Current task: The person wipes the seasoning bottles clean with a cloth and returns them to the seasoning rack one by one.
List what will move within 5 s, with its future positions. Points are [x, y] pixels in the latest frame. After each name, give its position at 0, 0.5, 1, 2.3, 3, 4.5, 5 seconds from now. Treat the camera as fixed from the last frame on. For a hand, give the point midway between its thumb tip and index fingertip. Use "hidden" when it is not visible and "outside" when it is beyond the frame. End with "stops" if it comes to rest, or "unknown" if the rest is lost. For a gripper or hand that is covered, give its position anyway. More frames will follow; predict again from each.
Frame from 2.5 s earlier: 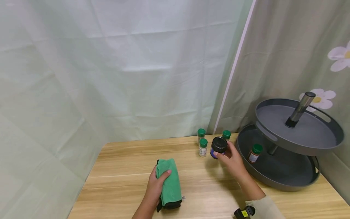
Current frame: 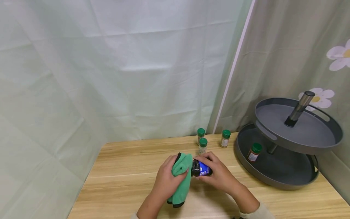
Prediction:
dark jar with blue label and black lid: [201, 168] [201, 167] [204, 162] [202, 166] [204, 162] stops
right hand: [189, 169] [190, 167] [192, 162] [191, 166] [192, 161] [194, 161] [197, 158]

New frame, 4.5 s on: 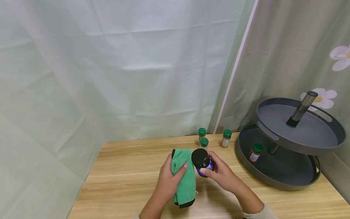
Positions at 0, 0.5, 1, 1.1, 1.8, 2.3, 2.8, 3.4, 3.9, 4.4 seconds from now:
green cloth with black trim: [185, 178] [189, 181] [194, 187] [196, 188] [191, 183] [192, 182] [193, 185] [190, 181] [196, 187] [187, 179]
dark jar with blue label and black lid: [203, 162] [205, 163] [209, 162] [210, 161] [205, 165] [205, 165] [206, 163] [203, 167] [206, 163] [201, 164]
left hand: [180, 159] [188, 163] [194, 172] [195, 173] [187, 161] [189, 163] [193, 167] [184, 160] [195, 169] [183, 160]
right hand: [195, 161] [198, 158] [203, 153] [206, 152] [200, 157] [200, 157] [204, 154] [198, 158] [204, 154] [197, 157]

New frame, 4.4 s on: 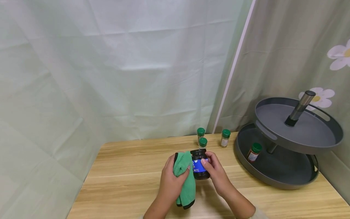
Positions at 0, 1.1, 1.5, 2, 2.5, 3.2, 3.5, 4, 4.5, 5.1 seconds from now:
green cloth with black trim: [186, 179] [192, 184] [186, 179] [191, 183] [194, 186] [189, 181] [194, 185] [191, 183] [189, 181] [195, 186]
dark jar with blue label and black lid: [200, 164] [205, 163] [200, 166] [204, 164] [206, 162] [202, 164] [206, 162] [203, 163] [202, 165] [207, 162]
left hand: [182, 160] [189, 166] [181, 160] [188, 165] [191, 168] [184, 162] [192, 167] [187, 164] [184, 162] [192, 168]
right hand: [196, 157] [202, 154] [195, 158] [200, 154] [203, 154] [197, 156] [202, 153] [200, 153] [198, 156] [206, 153]

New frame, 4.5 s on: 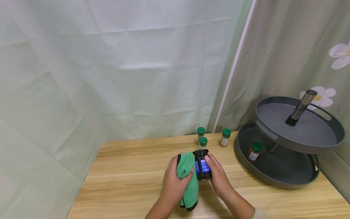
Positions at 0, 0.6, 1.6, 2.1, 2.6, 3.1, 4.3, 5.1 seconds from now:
green cloth with black trim: [189, 181] [195, 186] [191, 183] [194, 185] [186, 179] [194, 185] [191, 182] [191, 181]
dark jar with blue label and black lid: [202, 165] [207, 162] [204, 164] [205, 163] [200, 164] [203, 164] [204, 160] [209, 158]
left hand: [185, 162] [192, 167] [188, 164] [191, 166] [181, 160] [191, 167] [187, 164] [185, 162]
right hand: [198, 155] [206, 153] [200, 155] [204, 154] [197, 155] [199, 155] [196, 155] [202, 152]

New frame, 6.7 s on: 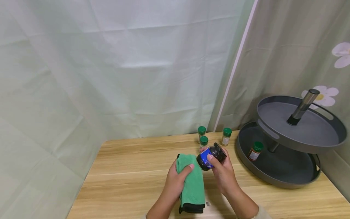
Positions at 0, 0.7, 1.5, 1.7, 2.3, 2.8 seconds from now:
green cloth with black trim: [192, 183] [196, 187] [191, 182] [191, 181] [191, 183] [180, 178]
dark jar with blue label and black lid: [211, 157] [211, 158] [211, 158] [209, 158] [208, 159] [222, 152]
left hand: [186, 162] [190, 164] [185, 161] [184, 160] [187, 162] [173, 159]
right hand: [205, 151] [204, 152] [205, 152] [203, 153] [200, 154] [214, 147]

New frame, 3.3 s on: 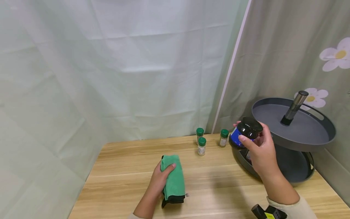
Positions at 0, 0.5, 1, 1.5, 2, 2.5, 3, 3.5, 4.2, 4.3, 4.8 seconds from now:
dark jar with blue label and black lid: [246, 133] [271, 121] [290, 116] [295, 120] [294, 125] stops
left hand: [167, 162] [164, 166] stops
right hand: [239, 128] [266, 116] [285, 112] [290, 116] [289, 118] [289, 119] [288, 117] [291, 109] [271, 117] [266, 120] [241, 131]

